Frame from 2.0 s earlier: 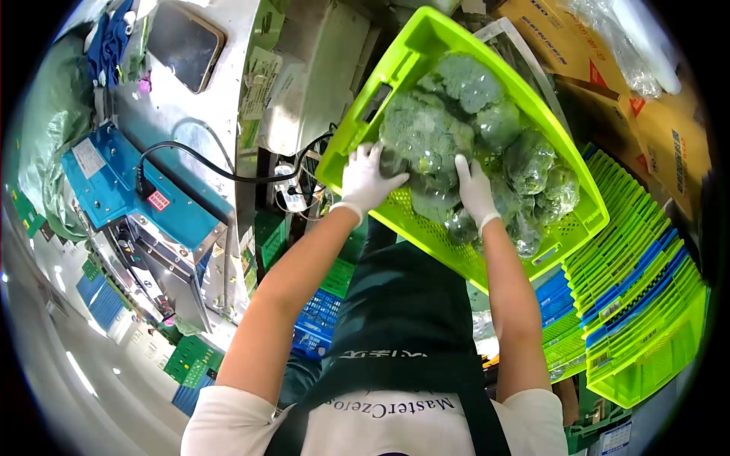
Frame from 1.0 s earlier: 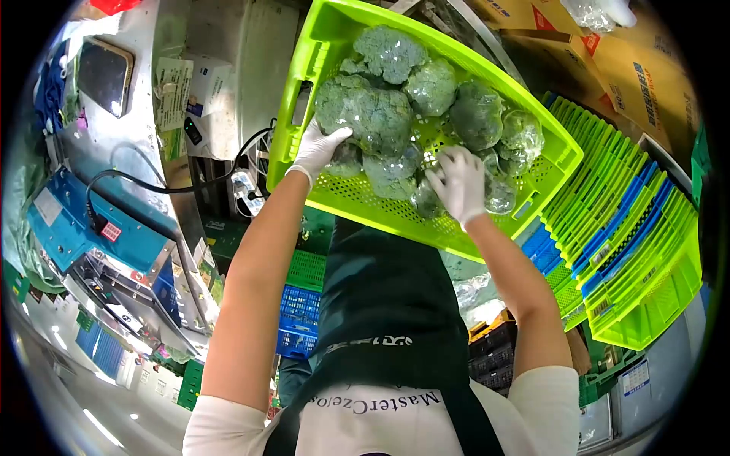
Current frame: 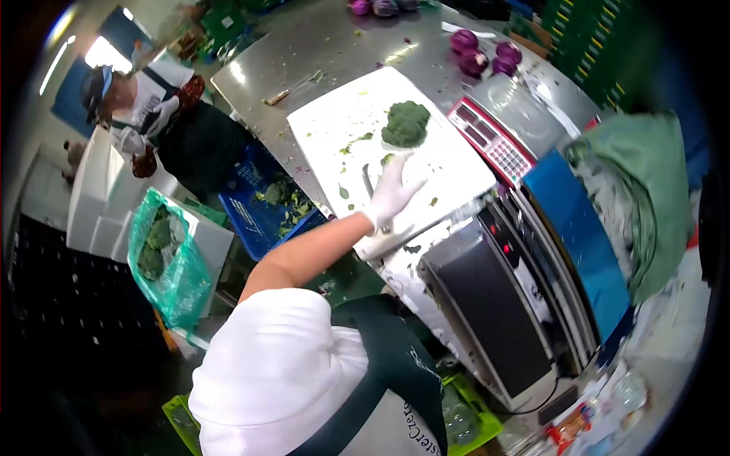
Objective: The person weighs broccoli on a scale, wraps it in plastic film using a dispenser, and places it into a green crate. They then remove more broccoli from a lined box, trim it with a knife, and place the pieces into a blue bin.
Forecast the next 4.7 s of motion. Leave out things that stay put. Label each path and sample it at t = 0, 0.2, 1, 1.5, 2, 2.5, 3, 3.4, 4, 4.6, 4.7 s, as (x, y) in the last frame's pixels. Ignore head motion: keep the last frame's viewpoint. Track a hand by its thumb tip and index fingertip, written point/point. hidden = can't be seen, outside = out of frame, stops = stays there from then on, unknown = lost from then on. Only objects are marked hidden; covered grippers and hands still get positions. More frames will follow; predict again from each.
small broccoli head: (406, 124) (404, 116) (383, 149) (304, 149) (450, 93) (518, 110) (517, 112) (518, 112) (348, 153) (372, 141) (377, 142)
left hand: (427, 183)/(411, 155) (416, 129)/(379, 108) (394, 168)/(373, 141) (283, 143)/(314, 140) (311, 157)/(328, 161) (284, 193)/(293, 195) (289, 197)/(297, 198) (278, 210)/(284, 210) (153, 239)/(149, 244) (157, 255)/(147, 263) (154, 258)/(150, 263)
right hand: (438, 386)/(446, 381) (441, 355)/(448, 349) (438, 317)/(440, 311) (359, 231)/(367, 220) (452, 86)/(475, 82) (532, 93)/(551, 96) (541, 102)/(556, 105) (511, 112)/(524, 103) (306, 155)/(314, 134) (356, 174)/(366, 160) (356, 186)/(366, 174)

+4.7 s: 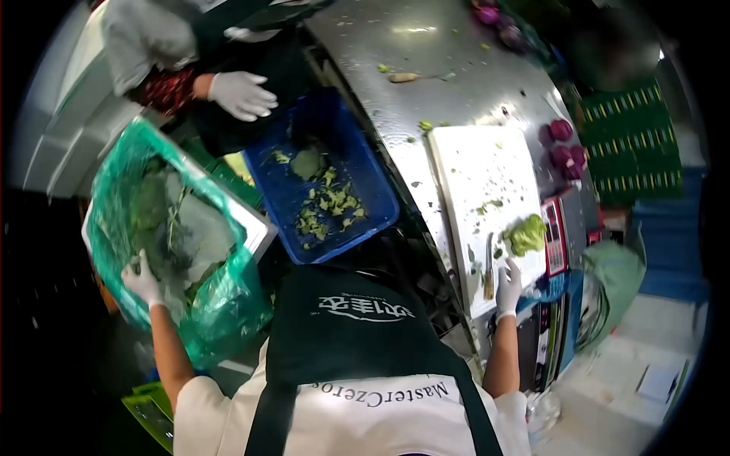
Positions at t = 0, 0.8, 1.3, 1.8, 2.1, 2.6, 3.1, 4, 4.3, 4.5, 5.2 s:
large broccoli head: (130, 267) (136, 255) (205, 249) (337, 262) (343, 263) (339, 264) (341, 264) (341, 269) (341, 270) (348, 273) (367, 281)
curved knife with wooden handle: (488, 268) (494, 260) (399, 252) (366, 242) (353, 251) (345, 245) (344, 240) (352, 229) (372, 208) (331, 224) (372, 227)
left hand: (142, 252)/(132, 259) (132, 250)/(139, 253) (203, 262)/(189, 253) (336, 269)/(323, 255) (343, 272)/(325, 262) (340, 271)/(323, 263) (343, 269)/(324, 261) (349, 275)/(329, 270) (346, 272)/(327, 270) (345, 270)/(334, 263) (355, 266)/(347, 254)
right hand: (502, 268)/(508, 258) (486, 267)/(491, 270) (397, 243)/(397, 241) (389, 256)/(385, 247) (383, 258)/(382, 254) (376, 250)/(370, 244) (375, 247)/(369, 237) (359, 265)/(373, 263) (370, 248)/(372, 212) (350, 273)/(341, 233) (371, 269)/(363, 239)

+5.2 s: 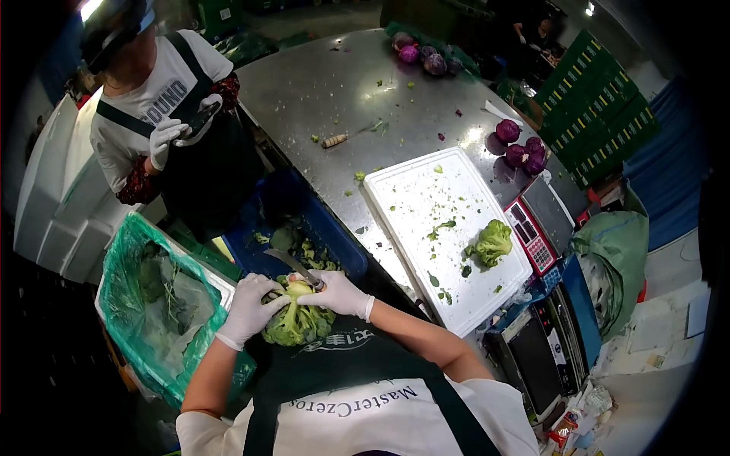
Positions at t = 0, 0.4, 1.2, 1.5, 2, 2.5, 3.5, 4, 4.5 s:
large broccoli head: (297, 311) (297, 314) (290, 309) (278, 309) (273, 306) (290, 307) (281, 306) (267, 291) (283, 296)
curved knife with wooden handle: (297, 268) (291, 272) (312, 265) (368, 232) (305, 290) (301, 302) (327, 230) (300, 273) (296, 281)
left hand: (286, 301)/(279, 293) (281, 299)/(276, 298) (280, 305)/(271, 284) (269, 310)/(253, 292) (266, 309)/(249, 300) (281, 311)/(266, 302) (270, 311)/(254, 302) (263, 298)/(238, 284) (283, 300)/(258, 285)
right hand: (298, 301)/(292, 279) (296, 303)/(292, 280) (306, 291)/(313, 280) (328, 255)/(328, 253) (297, 298)/(291, 288) (312, 306)/(303, 294) (303, 268)/(306, 257) (291, 298)/(296, 288) (303, 296)/(308, 294)

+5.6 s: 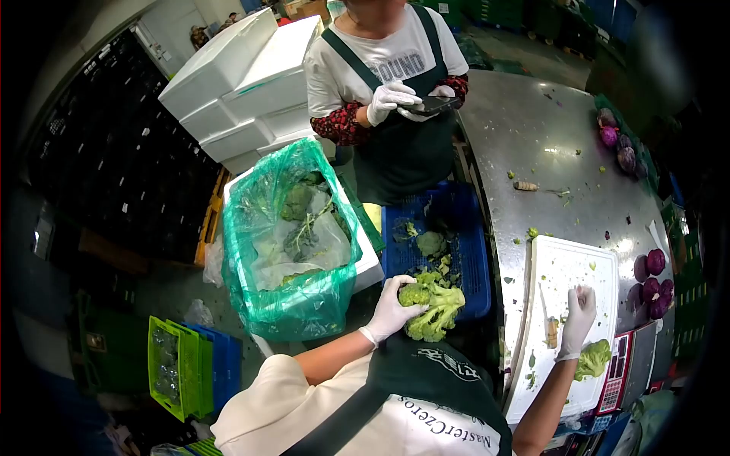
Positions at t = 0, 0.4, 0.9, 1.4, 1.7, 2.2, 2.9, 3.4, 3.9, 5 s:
large broccoli head: (431, 307) (434, 308) (438, 317) (465, 331) (504, 336) (562, 376) (578, 377) (649, 355) (647, 365) hidden
left hand: (424, 307)/(413, 282) (424, 309)/(413, 287) (432, 316)/(424, 292) (463, 331)/(461, 307) (498, 339)/(500, 312) (554, 393)/(572, 340) (571, 365)/(576, 343) (590, 337)/(587, 329) (559, 325)/(555, 321) (569, 391)/(569, 387)
right hand: (572, 294)/(572, 293) (565, 406)/(539, 389) outside/(537, 451) unknown

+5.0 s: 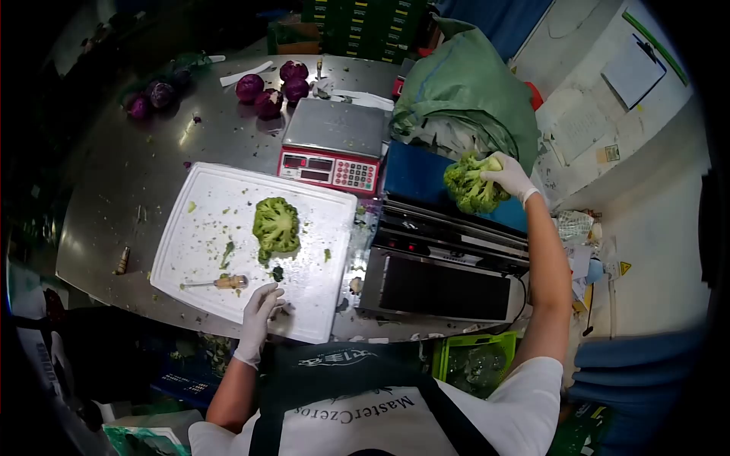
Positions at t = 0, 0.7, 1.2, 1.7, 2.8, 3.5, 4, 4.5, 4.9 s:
large broccoli head: (476, 184) (496, 193) (496, 193) (491, 192) (477, 309) (429, 335) (482, 370) (487, 403) (511, 405)
sheet of clear plastic film: hidden (485, 232) (549, 224) (488, 189) (474, 304) (431, 331) (488, 365) (494, 402) (508, 405)
left hand: (274, 295)/(277, 285) (440, 225)/(451, 229) (511, 211)/(509, 213) (468, 193)/(481, 159) (429, 305)/(438, 321) (406, 341)/(406, 336) (485, 358)/(487, 354) (485, 384)/(469, 386) (544, 385)/(540, 364)
right hand: (479, 175)/(485, 165) (515, 244)/(512, 243) (571, 232)/(566, 236) (500, 210)/(505, 181) (514, 321)/(494, 331) (439, 334)/(438, 333) (507, 327)/(507, 324) (497, 341)/(492, 339) (498, 368)/(490, 357)

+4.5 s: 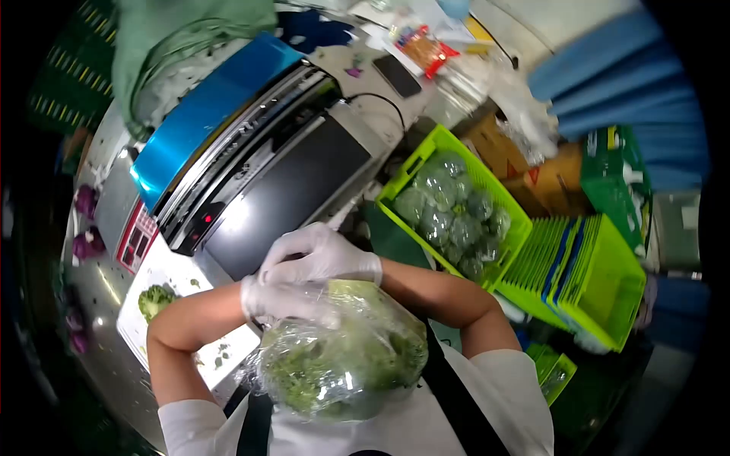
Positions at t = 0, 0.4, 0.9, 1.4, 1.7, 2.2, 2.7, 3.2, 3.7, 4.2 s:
large broccoli head: (340, 353) (412, 307) (499, 221) (474, 199) (478, 199) (484, 185) (476, 189) (480, 179) (435, 177) (435, 178)
film-wrapped broccoli head: (437, 185) (437, 185) (437, 185) (437, 185) (437, 185) (442, 188) (438, 182) (420, 199) (418, 226) (425, 205)
sheet of clear plastic film: (340, 353) (409, 308) (501, 219) (475, 199) (479, 199) (486, 184) (478, 189) (481, 178) (435, 177) (435, 178)
left hand: (331, 320)/(342, 313) (391, 294)/(410, 211) (495, 199)/(477, 204) (473, 184)/(469, 185) (478, 189)/(471, 183) (438, 191)/(450, 173) (440, 190)/(439, 164) (432, 202)/(411, 177) (425, 231)/(407, 204) (438, 214)/(410, 189)
right hand: (271, 276)/(267, 276) (352, 269)/(328, 264) (492, 223)/(484, 211) (467, 223)/(473, 217) (472, 228)/(481, 220) (480, 199)/(497, 187) (473, 205)/(488, 196) (483, 188)/(482, 187) (435, 183)/(444, 186) (452, 204)/(454, 192)

